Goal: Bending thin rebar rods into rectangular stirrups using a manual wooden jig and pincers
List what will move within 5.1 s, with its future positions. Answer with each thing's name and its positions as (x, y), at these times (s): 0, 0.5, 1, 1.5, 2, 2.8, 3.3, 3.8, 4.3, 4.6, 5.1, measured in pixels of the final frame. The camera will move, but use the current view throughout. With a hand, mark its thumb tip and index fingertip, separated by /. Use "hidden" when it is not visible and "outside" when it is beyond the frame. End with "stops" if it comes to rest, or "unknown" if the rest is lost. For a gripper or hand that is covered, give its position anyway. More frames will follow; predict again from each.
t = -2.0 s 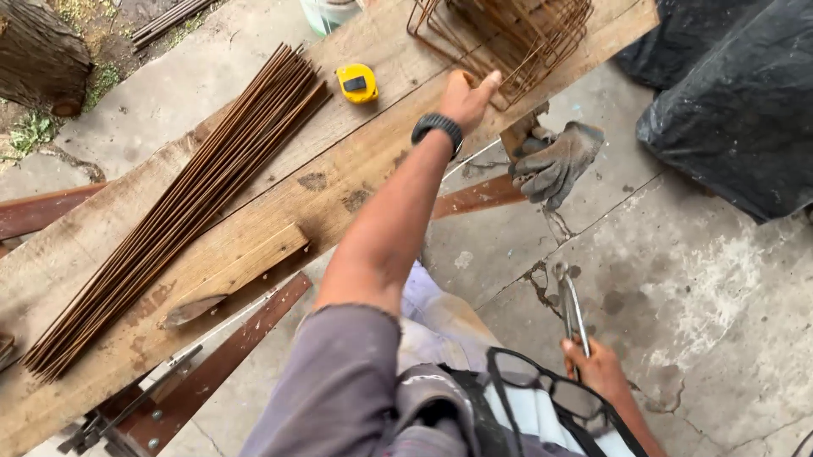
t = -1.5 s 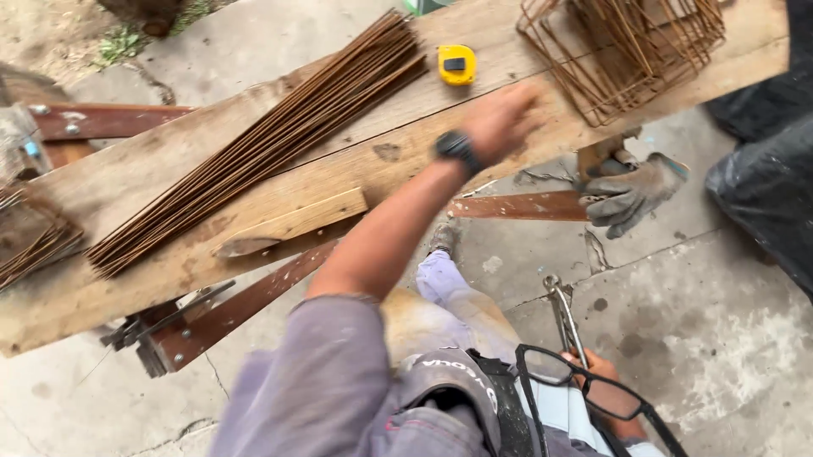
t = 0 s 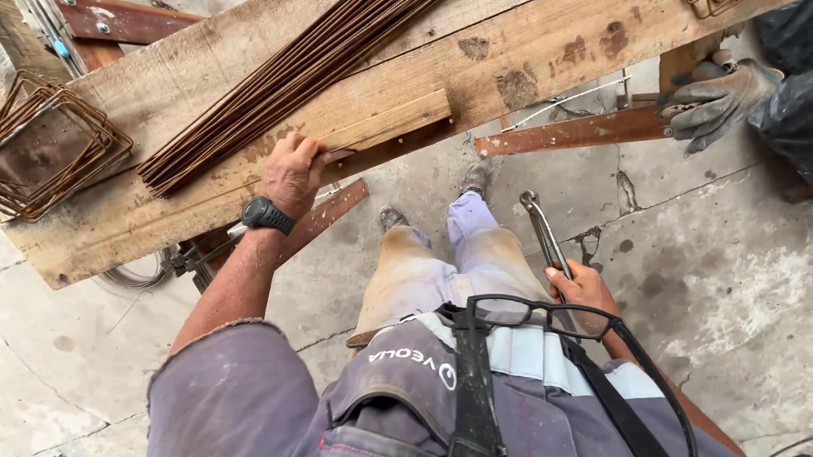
steel pincers: (547, 241) (531, 234) (546, 213) (495, 75) (463, 73) (528, 135) (519, 127) (463, 181) (431, 182) (469, 193) (493, 148)
thin rusty rebar rod: (311, 143) (306, 163) (303, 174) (303, 173) (290, 179) (293, 183) (287, 190) (291, 184) (289, 185) (280, 189) (233, 177)
left hand: (325, 157)/(319, 154) (328, 163)/(317, 159) (336, 168)/(318, 159) (267, 197)/(253, 190) (278, 188)/(261, 191) (274, 186)/(255, 193) (272, 191)/(255, 196) (272, 190)/(255, 194) (273, 187)/(255, 188) (272, 193)/(264, 190) (237, 148)/(245, 144)
right hand: (553, 271)/(549, 277) (537, 264)/(534, 267) (548, 245)/(547, 245) (488, 104)/(492, 111) (477, 108)/(482, 104) (545, 138)/(525, 150) (543, 144)/(556, 150) (439, 227)/(447, 227) (394, 211)/(405, 213) (458, 209)/(453, 221) (480, 185)/(485, 192)

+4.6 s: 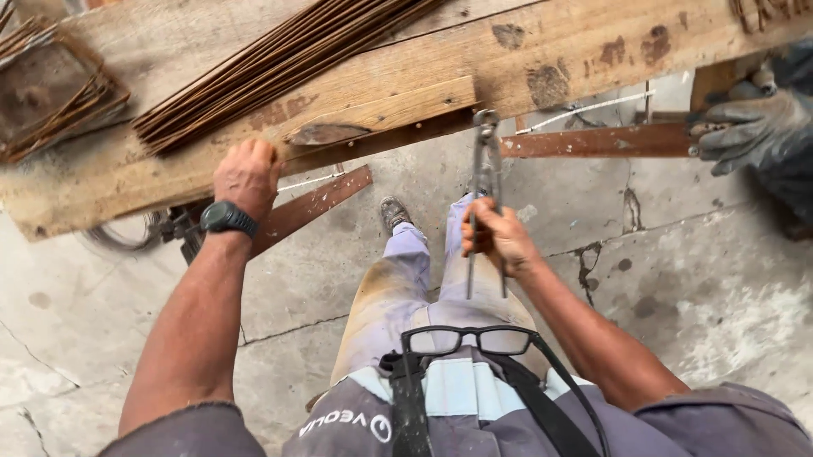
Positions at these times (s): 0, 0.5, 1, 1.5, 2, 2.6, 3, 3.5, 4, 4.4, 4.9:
steel pincers: (486, 188) (526, 139) (543, 114) (563, 52) (561, 57) (564, 125) (556, 119) (552, 143) (469, 182) (454, 177) (461, 177)
thin rusty rebar rod: (286, 161) (242, 135) (458, 147) (536, 94) (544, 94) (550, 92) (546, 90) (542, 110) (487, 147) (481, 150) (486, 155)
left hand: (277, 164)/(269, 160) (249, 103)/(259, 101) (380, 166)/(386, 167) (341, 149)/(355, 159) (355, 148)/(370, 160) (354, 148)/(368, 163) (352, 148)/(368, 164) (353, 153)/(367, 168) (350, 145)/(368, 161) stops
right hand: (474, 204)/(466, 215) (507, 178)/(510, 186) (551, 154)/(562, 161) (585, 78)/(588, 78) (578, 88)/(589, 79) (576, 128)/(561, 140) (565, 121)/(563, 137) (589, 193)/(594, 183) (439, 240)/(442, 235) (416, 228)/(422, 224) (431, 224)/(426, 216)

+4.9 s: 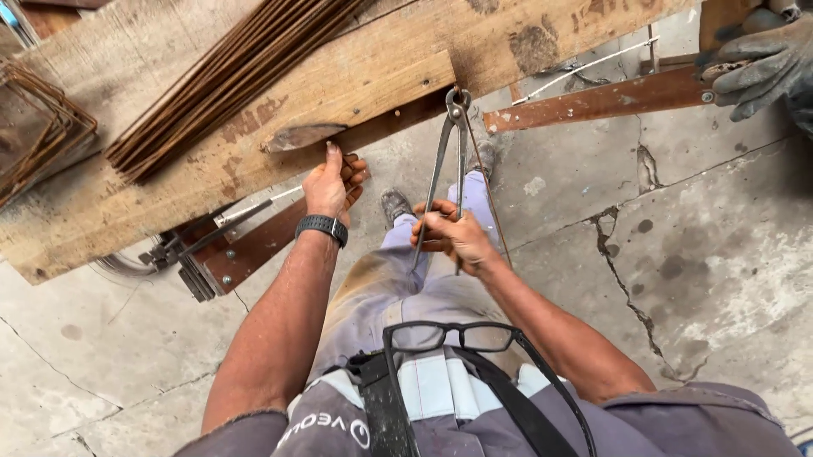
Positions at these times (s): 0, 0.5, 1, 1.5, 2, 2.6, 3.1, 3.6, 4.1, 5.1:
steel pincers: (448, 163) (511, 153) (537, 119) (468, 45) (473, 28) (562, 102) (544, 94) (533, 127) (468, 169) (452, 163)
thin rusty rebar rod: (473, 135) (469, 126) (472, 120) (406, 113) (425, 112) (442, 99) (438, 101) stops
left hand: (331, 144)/(353, 158) (332, 142)/(354, 156) (311, 157)/(347, 169) (386, 174)/(415, 184) (400, 139)/(418, 164) (392, 123)/(415, 138) (390, 126)/(415, 142) (390, 128)/(416, 140) (392, 123)/(421, 139) (393, 119)/(421, 150)
right hand: (423, 217)/(417, 208) (485, 198)/(485, 200) (508, 179)/(512, 182) (526, 84)/(528, 86) (513, 64)/(521, 62) (610, 119)/(588, 128) (601, 84)/(578, 112) (571, 176)/(579, 173) (452, 240)/(452, 235) (435, 226)/(416, 214)

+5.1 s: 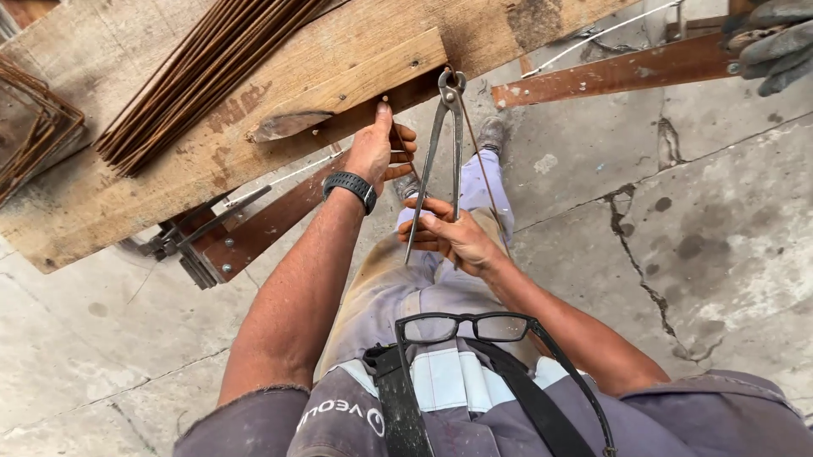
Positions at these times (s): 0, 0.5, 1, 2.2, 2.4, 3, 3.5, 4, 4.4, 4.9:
steel pincers: (442, 150) (537, 136) (537, 145) (463, 63) (479, 46) outside (536, 18) (546, 78) (541, 77) (511, 134)
thin rusty rebar rod: (426, 86) (426, 94) (432, 130) (425, 178) (415, 174) (392, 132) stops
left hand: (381, 102)/(412, 134) (405, 108)/(415, 134) (395, 117)/(406, 138) (355, 127)/(398, 131) (329, 139)/(368, 137) (315, 137)/(327, 147) (316, 133)/(350, 147) (314, 137)/(349, 155) (313, 138)/(350, 154) (317, 135)/(356, 146)
right hand: (423, 216)/(406, 202) (505, 185)/(506, 191) (497, 199)/(499, 201) (502, 139)/(506, 138) (517, 115)/(527, 112) (466, 45)/(480, 35) (585, 59)/(577, 65) (604, 78)/(575, 100) (594, 74)/(601, 114) (528, 204)/(526, 186)

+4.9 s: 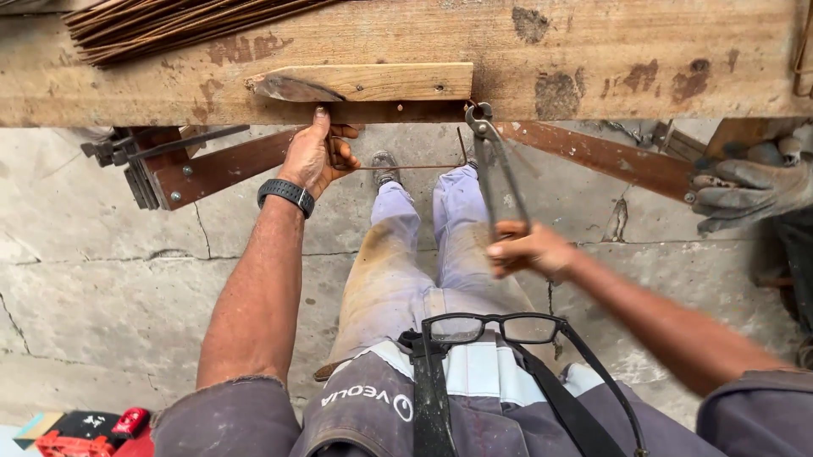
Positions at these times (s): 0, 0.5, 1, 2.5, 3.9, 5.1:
steel pincers: (499, 180) (441, 173) (428, 165) (489, 158) (496, 56) (549, 146)
thin rusty rebar rod: (400, 135) (399, 129) (401, 131) (404, 133) (434, 171) (431, 165)
left hand: (321, 108)/(355, 133) (317, 104)/(355, 131) (317, 102)/(355, 131) (334, 99)/(356, 124) (395, 120)/(408, 152) (396, 119)/(411, 135)
right hand: (490, 249)/(494, 229) (391, 233)/(394, 228) (372, 215)/(378, 210) (461, 175)/(460, 182) (508, 108)/(510, 97) (573, 163)/(550, 166)

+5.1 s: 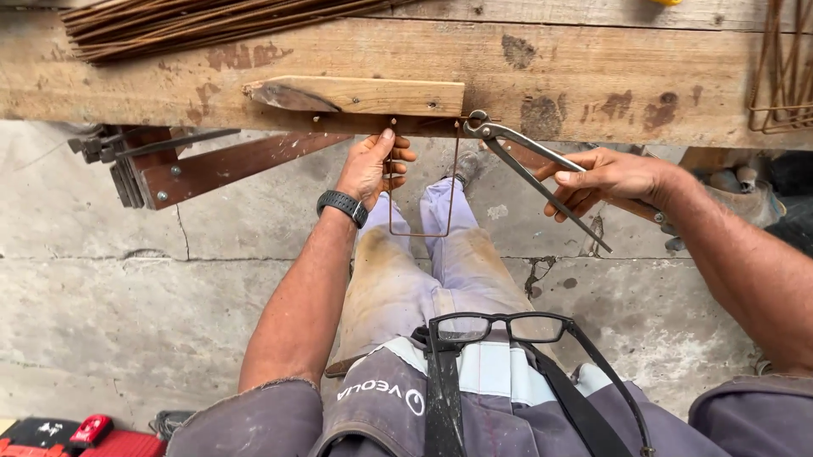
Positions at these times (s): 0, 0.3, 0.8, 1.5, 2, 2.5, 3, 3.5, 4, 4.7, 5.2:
steel pincers: (536, 163) (531, 160) (467, 187) (426, 177) (496, 239) (521, 227) (584, 313) (618, 352) (612, 308) (550, 298) (521, 280)
thin rusty rebar rod: (423, 175) (422, 176) (425, 176) (424, 181) (426, 181) (472, 198) (689, 129) outside outside hidden hidden
thin rusty rebar rod: hidden hidden hidden hidden hidden hidden hidden hidden hidden outside (371, 52)
left hand: (391, 130)/(405, 145) (389, 130)/(402, 146) (392, 127)/(408, 142) (412, 140)/(412, 166) (413, 237)/(413, 226) (427, 250)/(433, 239) (617, 214)/(618, 195) (805, 102)/(762, 120) (617, 44)/(631, 31) outside (383, 59)/(377, 54)
right hand: (558, 180)/(536, 182) (548, 173)/(560, 201) (435, 242)/(446, 235) (382, 210)/(382, 202) (491, 259)/(490, 262) (508, 246)/(508, 246) (567, 330)/(563, 331) (587, 384)/(578, 383) (559, 361)/(556, 359) (533, 296)/(533, 296) (503, 306)/(505, 307)

